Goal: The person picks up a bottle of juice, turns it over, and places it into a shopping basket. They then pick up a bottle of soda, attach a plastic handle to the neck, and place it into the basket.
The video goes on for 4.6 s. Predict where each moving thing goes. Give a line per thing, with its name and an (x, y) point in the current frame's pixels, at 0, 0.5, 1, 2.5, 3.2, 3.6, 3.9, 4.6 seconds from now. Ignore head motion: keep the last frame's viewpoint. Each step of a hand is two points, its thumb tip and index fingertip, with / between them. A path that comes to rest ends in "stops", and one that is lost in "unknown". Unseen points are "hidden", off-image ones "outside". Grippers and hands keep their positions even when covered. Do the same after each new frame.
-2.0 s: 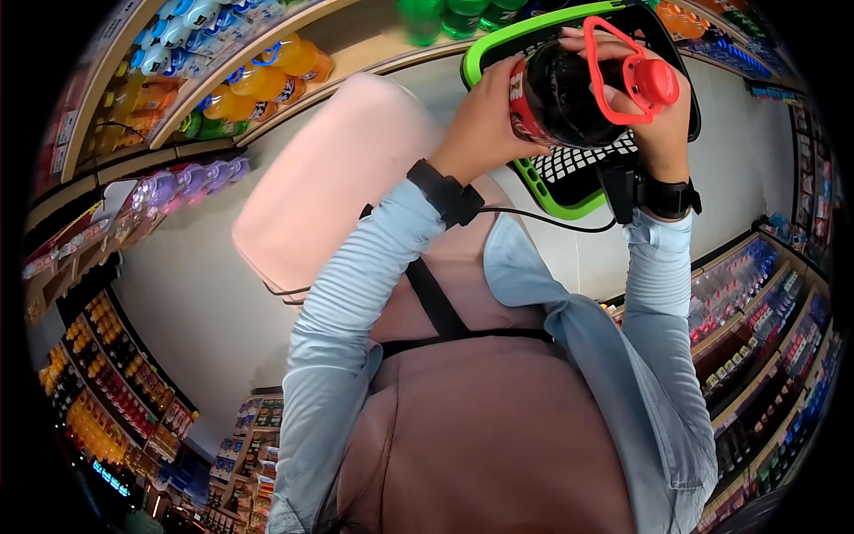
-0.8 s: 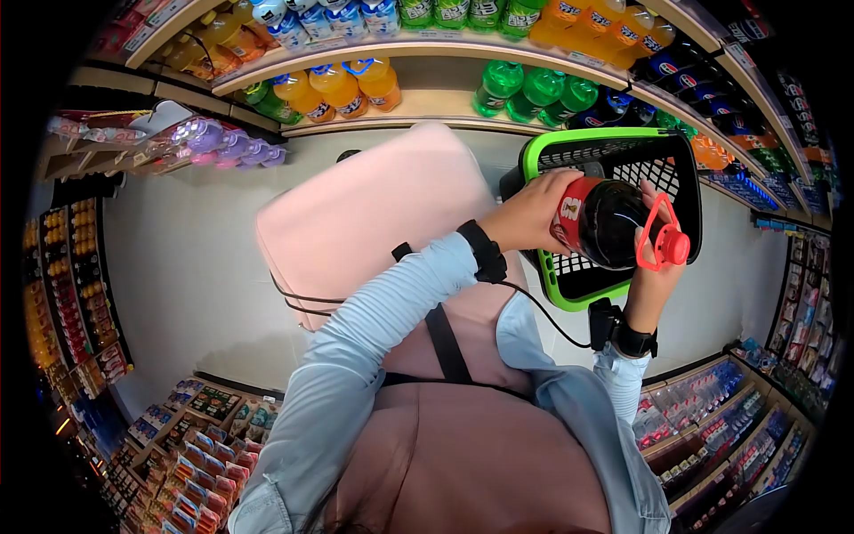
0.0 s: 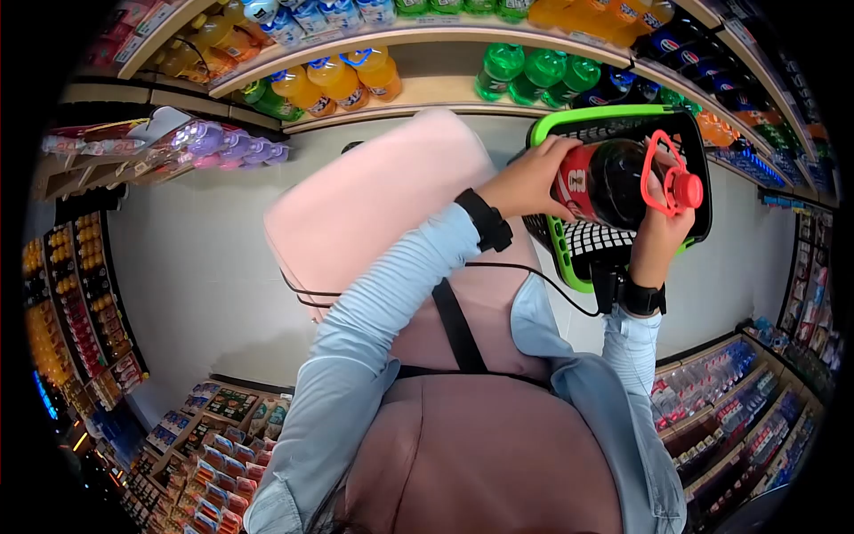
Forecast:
large cola bottle with red cap and handle: (603, 183) (628, 179) (636, 178) (611, 169) (595, 173) (611, 173) (601, 168) (610, 185)
left hand: (574, 220)/(581, 143) (577, 211)/(588, 148) (616, 222)/(624, 142) (592, 218)/(595, 130) (602, 170)/(590, 97) (609, 187)/(607, 128) (588, 174)/(581, 121) (627, 218)/(645, 135)
right hand: (647, 170)/(656, 148) (689, 174)/(684, 149) (681, 172)/(684, 155) (639, 157)/(658, 134) (642, 156)/(652, 132) (651, 160)/(657, 131) (647, 148)/(651, 116) (586, 181)/(601, 148)

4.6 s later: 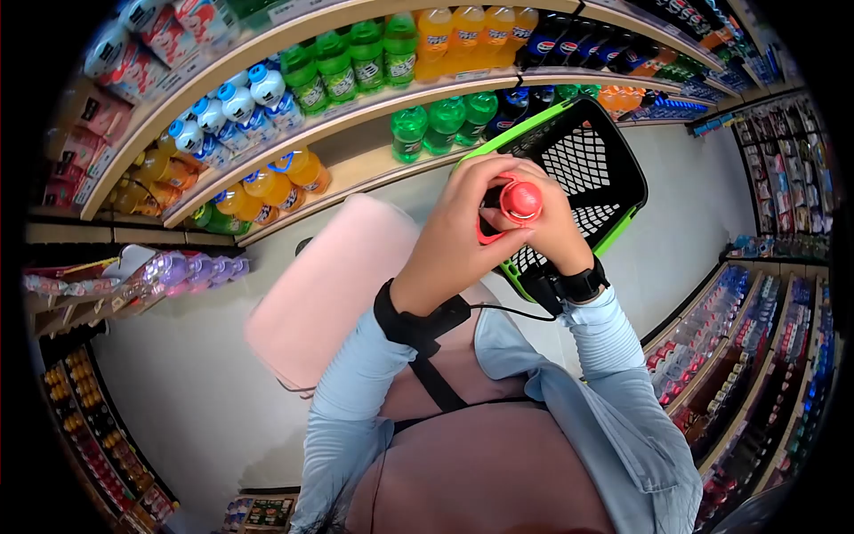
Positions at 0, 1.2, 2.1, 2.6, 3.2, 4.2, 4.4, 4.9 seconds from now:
large cola bottle with red cap and handle: (504, 214) (523, 246) (527, 282) (540, 287) (507, 248) (358, 166) (353, 168) (331, 159)
left hand: (526, 235)/(513, 163) (549, 270)/(547, 193) (560, 301)/(548, 210) (570, 302)/(573, 210) (513, 296)/(485, 196) (284, 205)/(270, 186) (280, 199)/(270, 186) unknown
right hand: (488, 218)/(490, 185) (496, 236)/(504, 206) (505, 247)/(515, 215) (525, 233)/(536, 209) (504, 210)/(508, 176) (352, 154)/(352, 139) (347, 159)/(348, 146) (333, 167)/(325, 151)

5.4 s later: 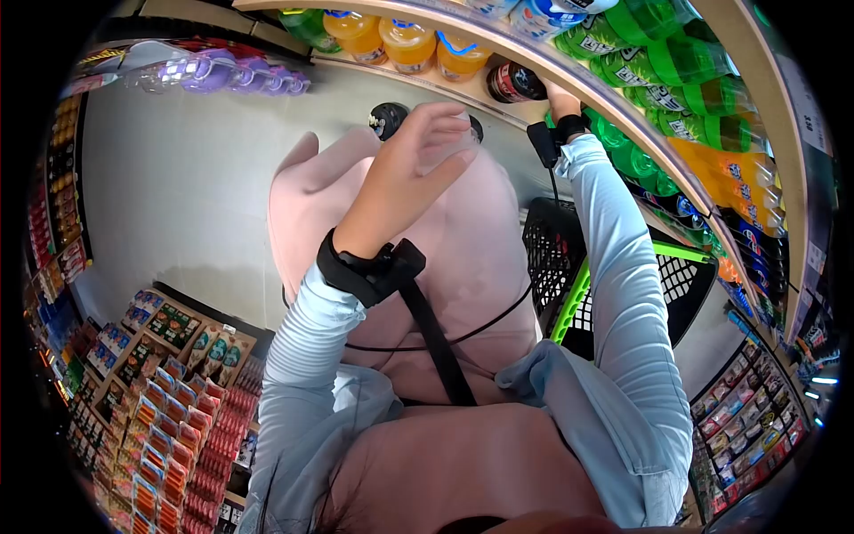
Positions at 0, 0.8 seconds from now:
right hand: (535, 66)/(547, 58) (532, 62)/(522, 56)

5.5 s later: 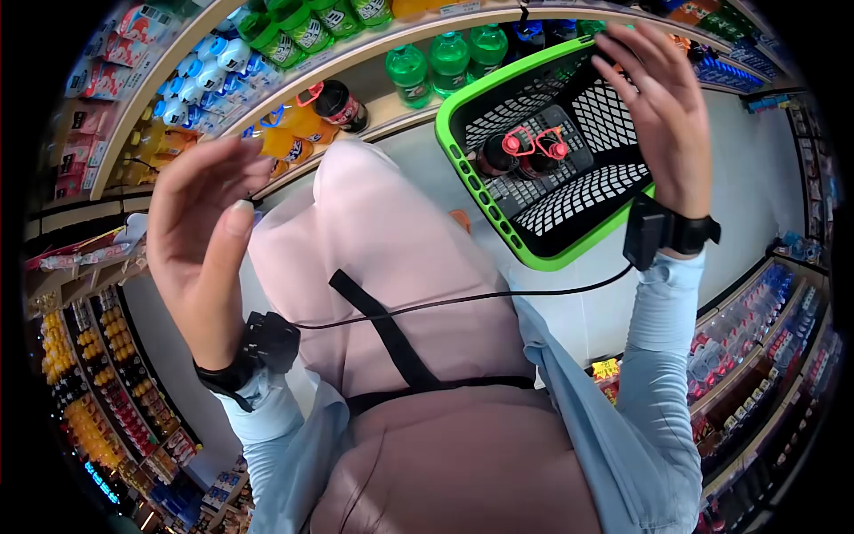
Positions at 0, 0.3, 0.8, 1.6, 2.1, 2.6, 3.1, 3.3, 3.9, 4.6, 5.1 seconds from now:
large cola bottle with red cap and handle: (496, 155) (496, 155) (495, 149) (498, 153) (509, 129) (468, 140) (423, 148) (425, 139) (445, 111) (420, 122) (422, 130)
left hand: (243, 206)/(228, 140) (326, 150)/(325, 110) (377, 171)/(377, 140) (373, 190)/(372, 156) (390, 188)/(395, 149) (456, 165)/(449, 85) (469, 183)/(462, 63) (468, 178)/(451, 61) (482, 154)/(449, 48) (429, 163)/(401, 82) (441, 184)/(427, 74)
right hand: (619, 76)/(610, 40) (536, 134)/(538, 133) (501, 147)/(514, 145) (513, 155)/(521, 152) (547, 129)/(551, 120) (556, 90)/(549, 67) (470, 98)/(451, 66) (465, 103)/(435, 71) (532, 32)/(540, 0) (455, 77)/(471, 50) (439, 120)/(417, 79)

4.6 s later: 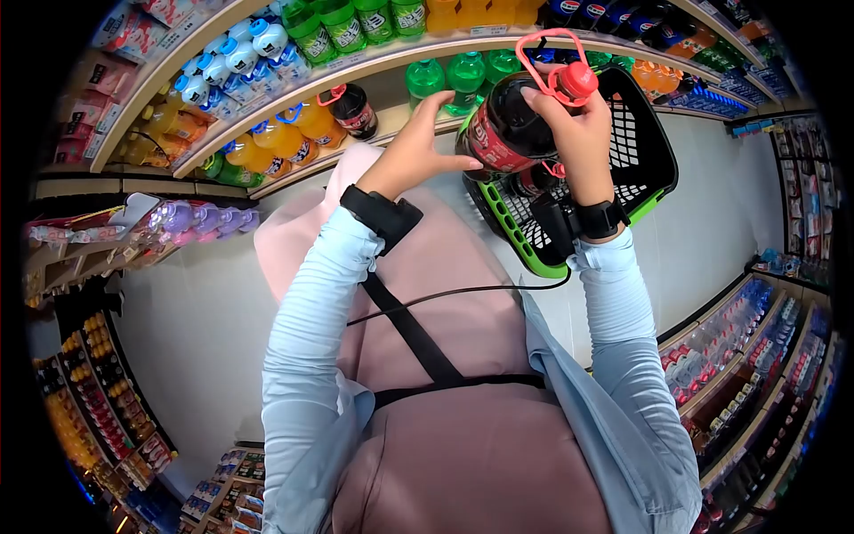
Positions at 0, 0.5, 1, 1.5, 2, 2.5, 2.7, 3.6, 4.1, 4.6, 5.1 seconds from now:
large cola bottle with red cap and handle: (512, 127) (502, 136) (494, 126) (519, 130) (523, 128) (536, 128) (530, 126) (508, 134) (504, 135) (495, 142) (499, 141)
left hand: (480, 167)/(458, 92) (489, 186)/(486, 88) (488, 179)/(480, 95) (510, 176)/(495, 100) (510, 177)/(494, 96) (517, 178)/(509, 95) (515, 177)/(504, 91) (467, 119)/(439, 82) (399, 112)/(390, 100) (270, 146)/(270, 140) (205, 314)/(200, 308)
right hand: (528, 96)/(539, 76) (514, 129)/(500, 91) (495, 96)/(496, 70) (538, 76)/(528, 65) (542, 76)/(524, 64) (569, 78)/(554, 66) (558, 79)/(546, 64) (546, 71)/(535, 60) (545, 70)/(532, 59) (540, 73)/(521, 63) (547, 75)/(531, 64)

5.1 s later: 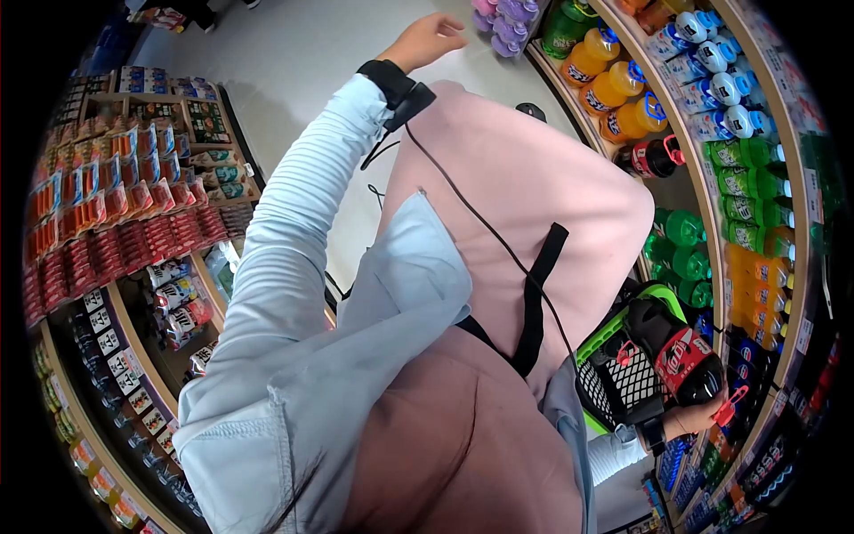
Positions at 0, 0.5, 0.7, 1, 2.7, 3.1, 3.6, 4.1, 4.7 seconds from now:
left hand: (464, 42)/(462, 31) (404, 115)/(396, 123) (404, 112)/(405, 121) (399, 117)/(398, 124) unknown
right hand: (726, 395)/(729, 377) (726, 392)/(728, 376) (726, 392)/(729, 377) (726, 391)/(729, 377) (727, 382)/(731, 371) stops

